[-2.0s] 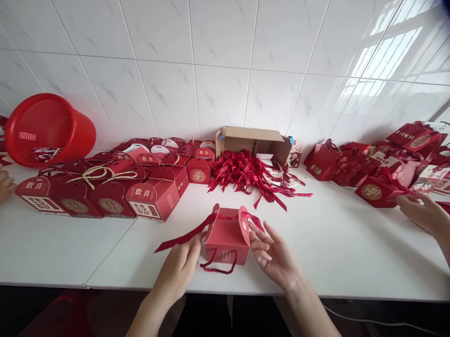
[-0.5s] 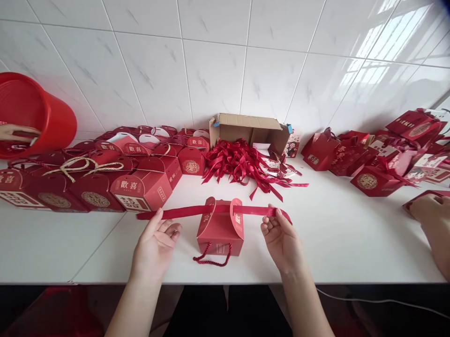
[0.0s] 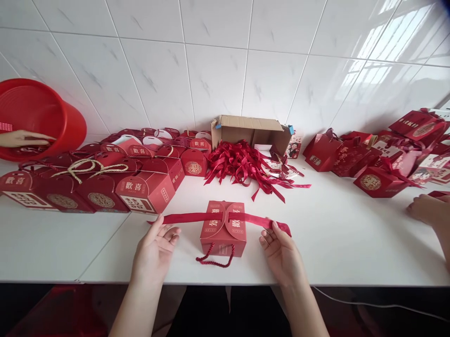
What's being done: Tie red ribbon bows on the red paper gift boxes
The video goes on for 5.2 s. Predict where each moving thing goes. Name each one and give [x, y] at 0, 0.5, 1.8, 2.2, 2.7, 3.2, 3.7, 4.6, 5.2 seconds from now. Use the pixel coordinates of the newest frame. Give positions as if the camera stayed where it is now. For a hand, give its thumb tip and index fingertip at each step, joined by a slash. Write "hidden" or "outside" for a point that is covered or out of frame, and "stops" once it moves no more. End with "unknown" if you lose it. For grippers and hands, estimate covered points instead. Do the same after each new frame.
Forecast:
red gift box with cord handles: [224, 229] [220, 242] stops
red satin ribbon: [224, 216] [222, 210] [239, 184] [234, 140] [221, 163] [221, 162] [220, 217] [223, 215] [230, 216]
left hand: [167, 215]/[163, 223] [150, 191]/[149, 202] [201, 132]/[205, 126] [225, 148]/[225, 163] [217, 159]/[217, 172] [217, 161]/[226, 169] [132, 225]/[137, 227] [211, 211]/[203, 226] [209, 214]/[204, 209]
right hand: [273, 223]/[274, 226] [288, 190]/[280, 188] [259, 124]/[245, 120] [235, 140]/[225, 148] [234, 163]/[213, 168] [243, 162]/[219, 154] [299, 223]/[304, 241] [240, 209]/[252, 226] [263, 207]/[264, 217]

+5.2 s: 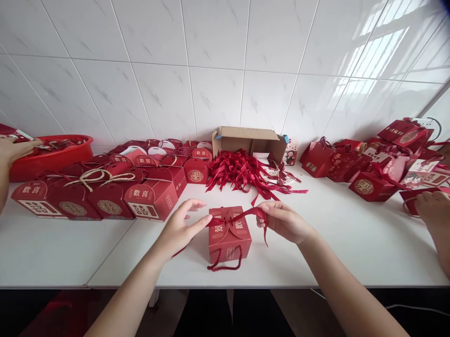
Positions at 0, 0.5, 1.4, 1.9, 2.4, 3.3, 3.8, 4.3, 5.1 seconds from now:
red gift box with cord handles: [229, 235] [229, 235] [229, 235] [229, 235] [229, 235] [229, 235] [229, 235] [229, 235] [221, 245]
red satin ribbon: [232, 219] [237, 209] [229, 214] [222, 214] [231, 210] [227, 209] [226, 212] stops
left hand: [212, 218]/[208, 213] [225, 204]/[220, 193] unknown
right hand: [261, 209]/[263, 219] [248, 212]/[245, 208] [232, 214]/[231, 223] [230, 214]/[223, 218] [234, 218]/[235, 227] [229, 211]/[228, 216] [231, 215]/[233, 208] [229, 220]/[225, 217] [228, 218]/[231, 233]

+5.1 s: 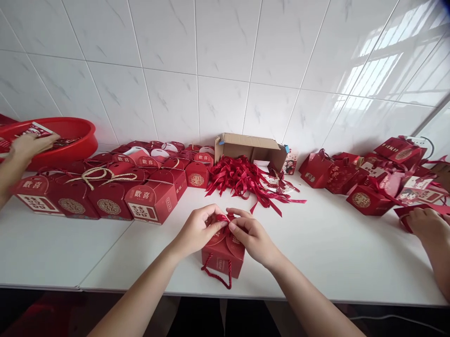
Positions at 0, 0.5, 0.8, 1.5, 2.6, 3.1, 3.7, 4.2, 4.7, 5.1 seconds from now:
red satin ribbon: [227, 220] [229, 220] [231, 221] [233, 237] [231, 242] [232, 242] [231, 240] [227, 235] stops
left hand: [226, 220]/[224, 222] [224, 232]/[224, 231] [228, 229]/[229, 231] [224, 229]/[225, 235] [214, 233]/[221, 233] [222, 234]/[218, 238] [225, 233]/[221, 236] [224, 224]/[222, 232] stops
right hand: [228, 225]/[230, 240] [229, 229]/[224, 234] [230, 228]/[225, 233] [242, 229]/[234, 212] [238, 239]/[220, 247] [238, 238]/[221, 247] [235, 245]/[220, 246] [240, 241]/[217, 246] stops

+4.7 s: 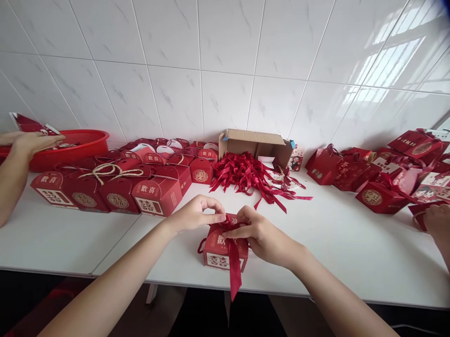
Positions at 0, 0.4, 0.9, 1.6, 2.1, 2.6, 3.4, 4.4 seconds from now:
red satin ribbon: [230, 230] [230, 229] [231, 231] [230, 227] [230, 225] [229, 230] [236, 227] [240, 231]
left hand: [228, 218]/[223, 221] [227, 219]/[224, 224] [233, 228]/[223, 234] [228, 221]/[234, 225] [227, 216]/[228, 223] [229, 220]/[224, 227] [236, 220]/[236, 226] [239, 229]/[229, 232]
right hand: [241, 235]/[220, 239] [242, 234]/[220, 239] [243, 233]/[221, 241] [242, 234]/[221, 238] [241, 234]/[221, 240] [240, 236]/[219, 239] [247, 217]/[244, 216] [259, 214]/[265, 223]

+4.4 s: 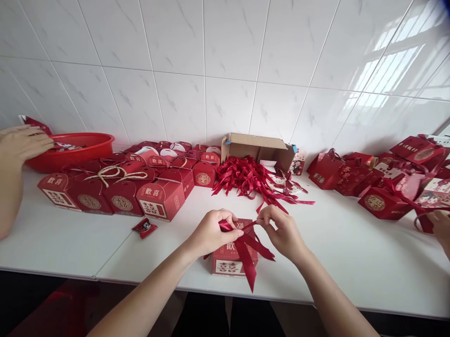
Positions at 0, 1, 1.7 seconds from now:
red gift box with cord handles: [235, 251] [286, 195] [286, 195]
red satin ribbon: [243, 235] [288, 185] [288, 185]
small red candy packet: [144, 227] [229, 239] hidden
left hand: [243, 233]/[233, 235] [201, 256]/[208, 238] [170, 208]/[163, 196]
right hand: [263, 218]/[268, 227] [210, 301]/[204, 252] [265, 259]/[265, 242]

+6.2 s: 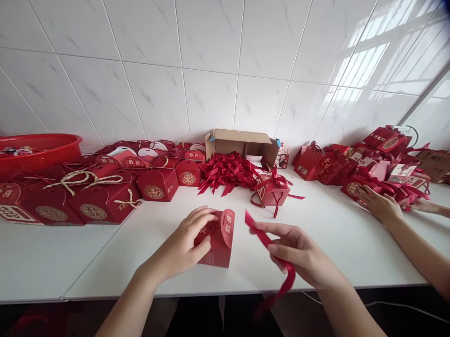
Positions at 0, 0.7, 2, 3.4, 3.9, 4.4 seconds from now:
red paper gift box: [216, 240] [213, 247] [208, 248] [211, 247] [216, 246] [216, 246]
red satin ribbon: [280, 260] [256, 248] [226, 247] [233, 239] [208, 222] [229, 227]
left hand: [207, 234]/[221, 221] [217, 230]/[223, 222] [199, 221]/[198, 210] [190, 231]/[182, 213] [96, 223]/[113, 217] [200, 225]/[197, 244]
right hand: [267, 247]/[253, 226] [244, 230]/[244, 247] [267, 166]/[264, 176] [206, 217]/[210, 228] [245, 206]/[241, 206] [248, 235]/[252, 237]

